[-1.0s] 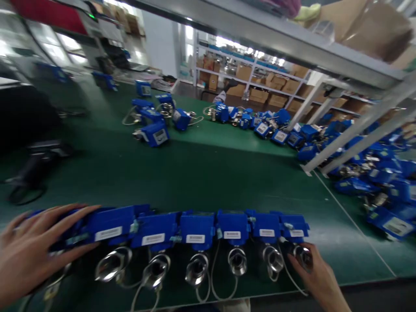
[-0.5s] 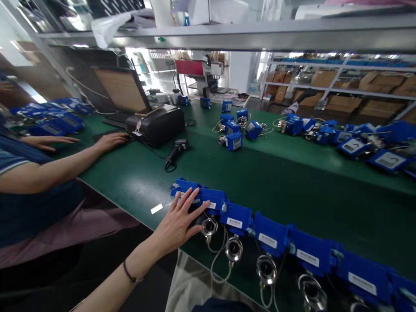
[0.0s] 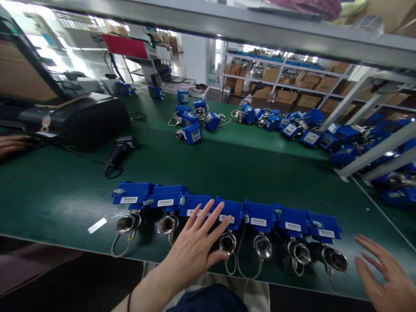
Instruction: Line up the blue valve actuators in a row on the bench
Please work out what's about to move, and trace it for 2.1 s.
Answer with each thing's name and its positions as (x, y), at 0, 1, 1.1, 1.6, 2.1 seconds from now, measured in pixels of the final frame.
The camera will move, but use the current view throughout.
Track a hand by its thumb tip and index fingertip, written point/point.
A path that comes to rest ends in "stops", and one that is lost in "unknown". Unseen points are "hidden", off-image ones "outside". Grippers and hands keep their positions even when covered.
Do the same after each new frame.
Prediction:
left hand: (223, 255)/(228, 220) (339, 276)/(327, 244) (323, 253)/(323, 230) (136, 170)/(132, 157) (100, 183)/(101, 173)

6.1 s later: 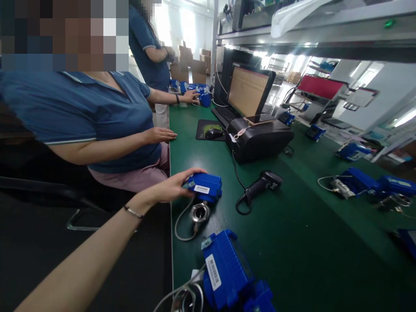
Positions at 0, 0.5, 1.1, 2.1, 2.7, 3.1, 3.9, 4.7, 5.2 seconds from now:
blue valve actuator: (205, 191) (212, 203) (221, 204) (221, 204) (221, 204) (221, 204) (221, 204) hidden hidden
blue valve actuator: (408, 240) outside (376, 229) (213, 161) (213, 172) (212, 171) (212, 171) hidden hidden
left hand: (196, 197)/(206, 175) (221, 187)/(225, 184) (260, 221)/(279, 189) (183, 176)/(182, 118) (208, 179)/(204, 159) (213, 195)/(209, 161) unknown

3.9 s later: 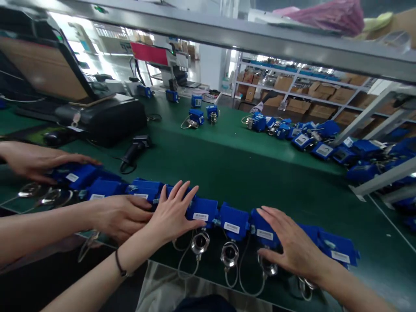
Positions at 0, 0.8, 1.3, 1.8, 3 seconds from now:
blue valve actuator: (203, 213) hidden hidden (198, 208) (196, 208)
blue valve actuator: (234, 222) (234, 222) (234, 222) (234, 222) (226, 215)
blue valve actuator: (265, 228) (256, 222) (257, 223) (258, 224) (255, 223)
blue valve actuator: (307, 238) (307, 238) (307, 238) (307, 238) (288, 233)
right hand: (264, 250)/(260, 212) (234, 238)/(240, 205) unknown

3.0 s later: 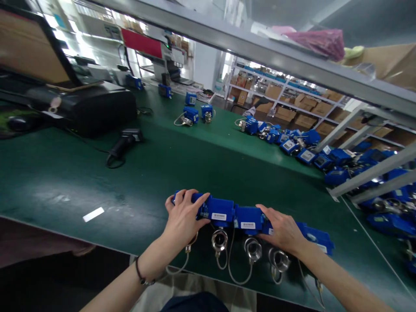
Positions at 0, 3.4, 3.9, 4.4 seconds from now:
blue valve actuator: (317, 241) (204, 203) (181, 197) (159, 191)
right hand: (259, 232)/(259, 205) (196, 217)/(204, 193) unknown

